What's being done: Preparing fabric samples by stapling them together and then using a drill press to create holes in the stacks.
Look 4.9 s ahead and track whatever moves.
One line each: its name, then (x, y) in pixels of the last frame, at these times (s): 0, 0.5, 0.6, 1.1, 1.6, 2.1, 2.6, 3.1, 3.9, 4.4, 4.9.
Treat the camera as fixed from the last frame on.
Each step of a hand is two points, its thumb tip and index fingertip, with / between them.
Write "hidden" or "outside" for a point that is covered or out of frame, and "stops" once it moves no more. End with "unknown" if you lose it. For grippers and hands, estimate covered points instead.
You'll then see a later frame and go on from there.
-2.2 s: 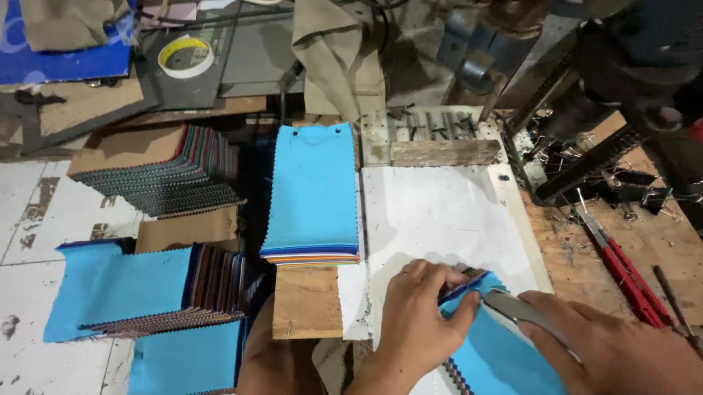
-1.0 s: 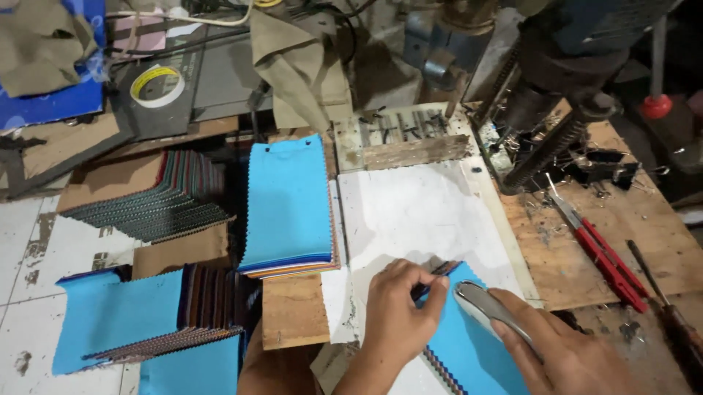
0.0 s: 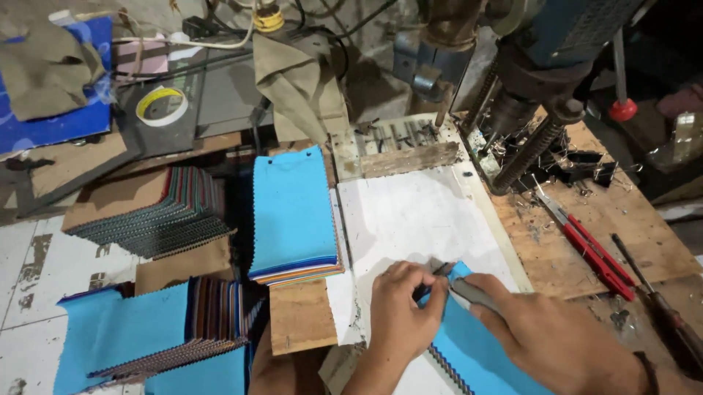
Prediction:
blue-topped fabric swatch stack: (475, 347) (474, 339) (477, 339) (501, 340) (517, 358) (492, 346) (485, 326) (484, 324) (469, 325) (444, 329) (458, 282)
grey plier stapler: (481, 301) (492, 310) (501, 307) (637, 298) (626, 314) (657, 344) stops
left hand: (444, 279)/(434, 290) (442, 278)/(431, 290) (442, 279)/(430, 292) (418, 303)/(402, 276) (582, 247)/(546, 220) (473, 390)/(396, 339) (432, 339)/(413, 290) outside/(440, 351) (493, 387)/(441, 334) unknown
right hand: (475, 314)/(468, 287) (496, 325)/(484, 279) (507, 308)/(487, 276) (627, 298)/(619, 275) (630, 331)/(629, 291) (548, 364)/(526, 323) (541, 357)/(532, 297) (575, 370)/(538, 336) outside/(495, 366) outside/(480, 375) (490, 382)/(461, 338)

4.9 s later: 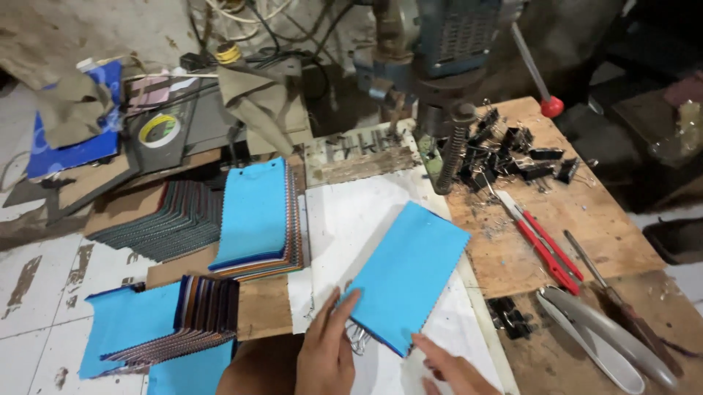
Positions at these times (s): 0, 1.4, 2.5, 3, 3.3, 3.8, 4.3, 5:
blue-topped fabric swatch stack: (406, 276) (386, 202) (398, 199) (398, 200) (398, 196) (400, 198) (400, 199) (392, 197)
left hand: (338, 338)/(352, 293) (345, 244)/(341, 222) (352, 239)/(328, 206) (356, 199)/(332, 221) (357, 206)/(332, 230) (361, 171)/(333, 178) (349, 187)/(330, 192) (343, 186)/(324, 185)
right hand: (442, 373)/(422, 332) (442, 229)/(448, 203) (467, 174)/(462, 180) (455, 174)/(449, 159) (454, 174)/(446, 157) (457, 176)/(458, 170) (454, 180)/(462, 170) (444, 180)/(449, 159)

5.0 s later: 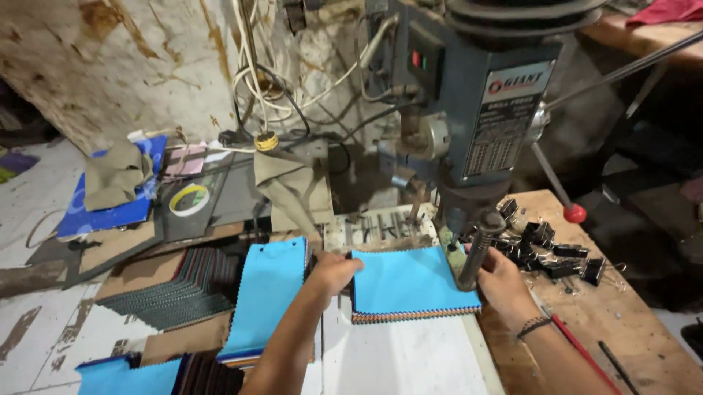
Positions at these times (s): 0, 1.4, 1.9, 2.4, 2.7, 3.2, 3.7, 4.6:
left hand: (362, 266)/(342, 262) (355, 261)/(338, 262) (374, 314)/(341, 281) (364, 328)/(357, 294) (359, 325)/(355, 293) (361, 324)/(358, 296) (361, 326)/(360, 298) (435, 275)/(434, 251)
right hand: (464, 268)/(469, 247) (475, 262)/(459, 261) (480, 295)/(474, 280) (465, 314)/(469, 294) (471, 315)/(468, 296) (460, 320)/(458, 300) (461, 313)/(459, 296) (466, 314)/(464, 296)

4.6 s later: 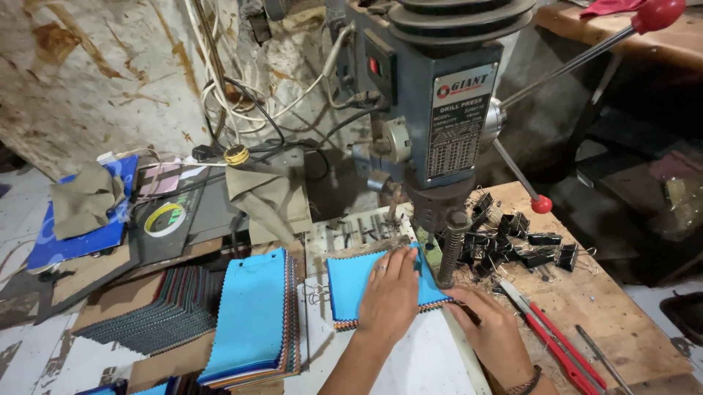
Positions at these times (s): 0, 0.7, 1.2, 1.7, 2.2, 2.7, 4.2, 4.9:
left hand: (416, 274)/(413, 250) (417, 271)/(415, 254) (417, 277)/(416, 255) (416, 277)/(416, 257) (417, 276)/(416, 256) (416, 275)/(416, 258) (467, 212)/(481, 178) (541, 162)/(566, 79)
right hand: (449, 310)/(445, 292) (558, 214)/(546, 201) (642, 83)/(646, 155) (576, 212)/(592, 213) (541, 209)/(561, 226) (520, 202)/(542, 219) (509, 195)/(527, 210) outside/(612, 7)

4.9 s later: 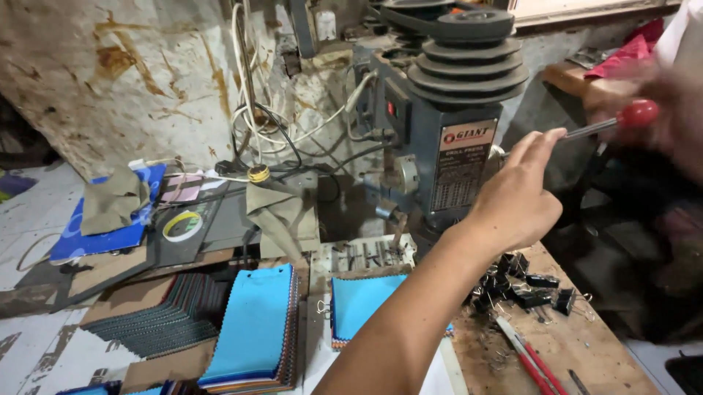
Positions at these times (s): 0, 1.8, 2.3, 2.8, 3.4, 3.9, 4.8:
blue-topped fabric swatch stack: (376, 305) (385, 305) (388, 303) (394, 308) stops
left hand: (537, 205)/(561, 135) (409, 343)/(406, 293) (396, 344)/(397, 290) (401, 343)/(402, 291) stops

